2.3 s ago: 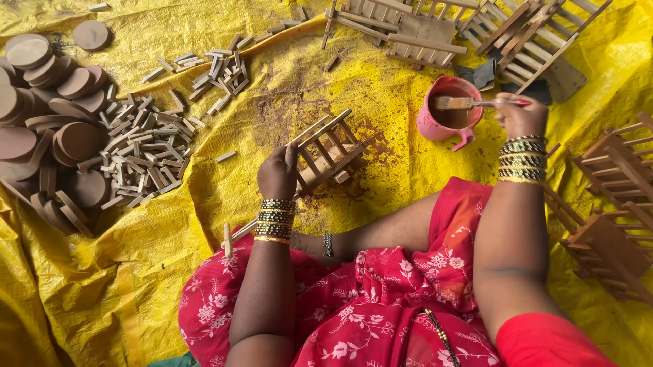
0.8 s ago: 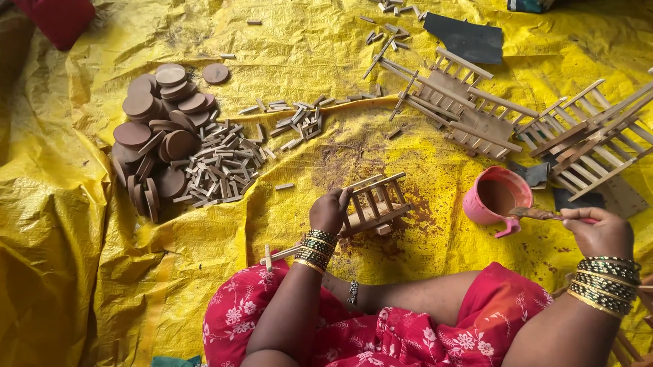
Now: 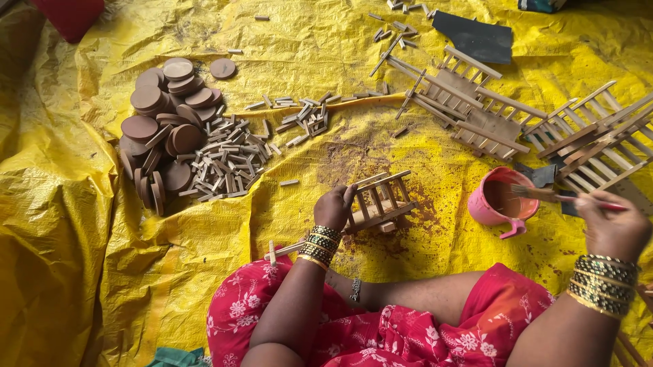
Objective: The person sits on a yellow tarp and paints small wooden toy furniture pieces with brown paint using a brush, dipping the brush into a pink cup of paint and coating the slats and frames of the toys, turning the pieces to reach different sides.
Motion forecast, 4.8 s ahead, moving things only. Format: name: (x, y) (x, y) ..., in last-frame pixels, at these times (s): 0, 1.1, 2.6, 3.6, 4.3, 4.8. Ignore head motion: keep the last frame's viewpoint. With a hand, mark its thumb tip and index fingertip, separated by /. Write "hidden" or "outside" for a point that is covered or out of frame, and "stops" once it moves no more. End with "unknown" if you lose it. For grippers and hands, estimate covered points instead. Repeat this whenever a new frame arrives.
paintbrush with red-tipped handle: (563, 198) (556, 194) (408, 203) (408, 195) (409, 208) (417, 203)
right hand: (580, 204)/(590, 198) (586, 193)/(586, 196) (415, 195)/(424, 193) (415, 194)/(423, 191) (413, 201)/(419, 196) (423, 196)/(430, 192)

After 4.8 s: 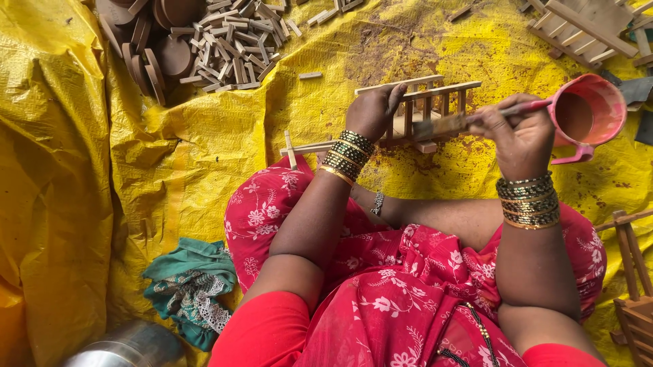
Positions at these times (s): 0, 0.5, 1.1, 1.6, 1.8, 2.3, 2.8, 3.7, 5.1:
wooden toy cart with slatted sides: (419, 114) (418, 113) (417, 110) (419, 107) (417, 107) (410, 116) (407, 119) (406, 117) (408, 112)
paintbrush with red-tipped handle: (480, 118) (509, 99) (515, 106) (533, 111) (496, 112) (438, 132) (433, 136) (438, 133) (488, 122)
left hand: (405, 88)/(394, 104) (404, 88)/(398, 93) (397, 84)/(392, 96) (395, 83)/(391, 97) (395, 83)/(387, 107) (395, 94)/(388, 108) (399, 94)/(383, 113) (392, 81)/(389, 104) (383, 74)/(380, 100)
right hand: (490, 109)/(502, 105) (527, 91)/(541, 91) (533, 94)/(549, 92) (550, 98)/(562, 98) (517, 107)/(531, 102) (450, 123)/(462, 116) (445, 127)/(454, 121) (451, 124)/(461, 118) (499, 111)/(515, 107)

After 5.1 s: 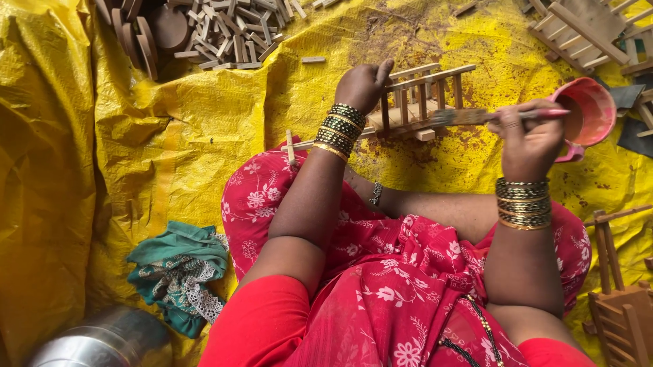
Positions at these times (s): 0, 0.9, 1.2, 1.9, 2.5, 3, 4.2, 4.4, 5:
wooden toy cart with slatted sides: (413, 103) (416, 98) (415, 97) (415, 97) (416, 96) (424, 108) (426, 103) stops
paintbrush with red-tipped handle: (496, 116) (458, 128) (507, 114) (529, 113) (528, 112) (498, 101) (504, 102) (468, 117) (470, 117)
left hand: (392, 62)/(386, 89) (387, 58)/(381, 85) (389, 59)/(382, 85) (389, 60)/(381, 84) (390, 59)/(382, 83) (404, 70)/(388, 99) (397, 62)/(397, 93) stops
right hand: (508, 106)/(524, 103) (470, 127)/(480, 124) (519, 107)/(531, 108) (533, 105)/(544, 110) (534, 104)/(546, 110) (512, 98)/(523, 98) (508, 107)/(516, 107) (473, 122)/(485, 123) (476, 123)/(491, 121)

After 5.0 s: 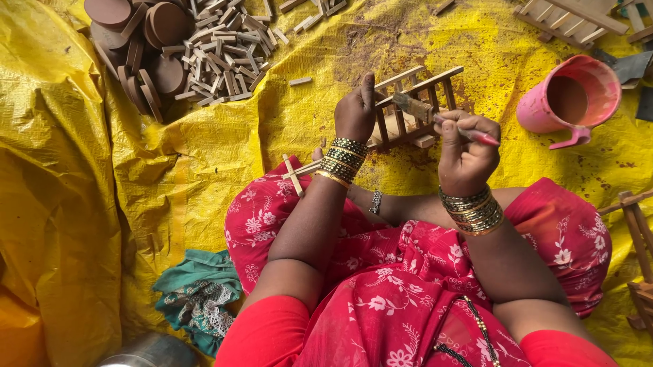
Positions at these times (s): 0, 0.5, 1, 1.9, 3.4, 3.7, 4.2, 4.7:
paintbrush with red-tipped handle: (442, 119) (426, 129) (416, 136) (412, 140) (444, 117) (441, 124) (434, 118) (438, 114)
left hand: (370, 78)/(381, 102) (370, 75)/(382, 102) (368, 74)/(380, 102) (371, 73)/(382, 103) (383, 77)/(380, 109) (384, 79)/(377, 104) (395, 88)/(384, 102) (396, 90)/(384, 101)
right hand: (449, 124)/(464, 121) (428, 133)/(441, 131) (414, 138)/(425, 135) (413, 138)/(424, 136) (447, 121)/(455, 118) (442, 124)/(452, 119) (434, 119)/(444, 115) (441, 114)/(449, 111)

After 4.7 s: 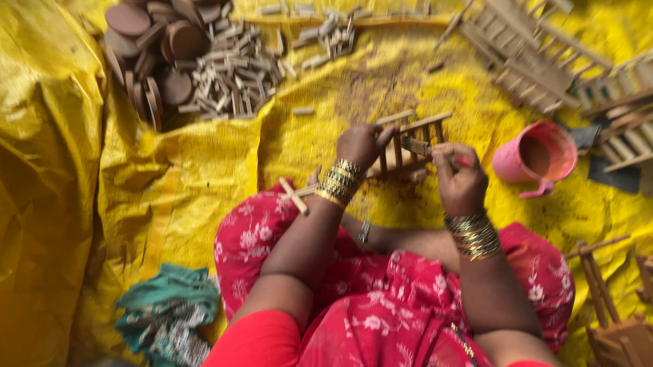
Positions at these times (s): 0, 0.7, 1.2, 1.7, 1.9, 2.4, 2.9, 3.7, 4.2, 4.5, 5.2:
paintbrush with red-tipped handle: (436, 152) (438, 152) (439, 161) (457, 152) (472, 148) (498, 137) (476, 137) (450, 146) (428, 161) (457, 143) (426, 150)
left hand: (396, 129)/(383, 137) (397, 129)/(384, 138) (396, 128)/(381, 140) (393, 126)/(378, 141) (395, 127)/(381, 142) (395, 127)/(379, 142) (396, 129)/(381, 141) (384, 120)/(371, 146) (382, 119)/(372, 144) stops
right hand: (438, 152)/(445, 150) (439, 152)/(446, 151) (443, 162)/(453, 160) (457, 150)/(467, 148) (473, 146)/(485, 147) (502, 136)/(514, 141) (476, 137)/(479, 139) (453, 152)/(454, 155) (428, 168)/(436, 169) (449, 155)/(449, 148) (419, 169)/(415, 160)

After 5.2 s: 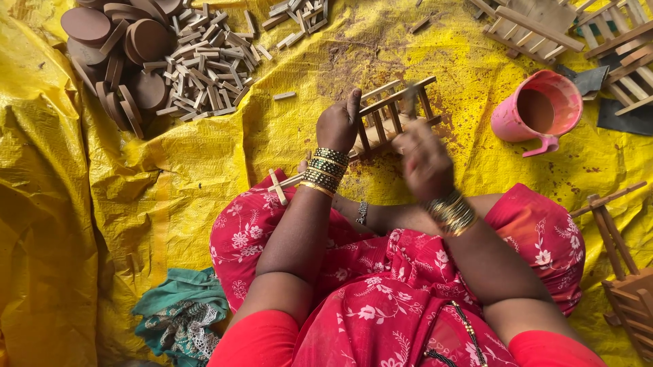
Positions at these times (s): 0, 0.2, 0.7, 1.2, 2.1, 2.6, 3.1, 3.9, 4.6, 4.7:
paintbrush with red-tipped handle: (410, 124) (399, 135) (405, 128) (377, 151) (414, 132) (394, 167) (430, 139) (441, 130) (433, 133) (403, 153)
left hand: (358, 93)/(353, 123) (355, 92)/(353, 121) (353, 93)/(353, 119) (349, 90)/(357, 114) (372, 101)/(365, 117) (365, 99)/(359, 115) (360, 96)/(354, 116) stops
right hand: (405, 145)/(399, 136) (397, 155)/(390, 150) (403, 153)/(392, 142) (379, 175)/(372, 171) (422, 138)/(426, 135) (395, 185)/(395, 179) (428, 158)/(421, 148) (439, 149)/(434, 140) (429, 154)/(425, 151) (408, 182)/(398, 175)

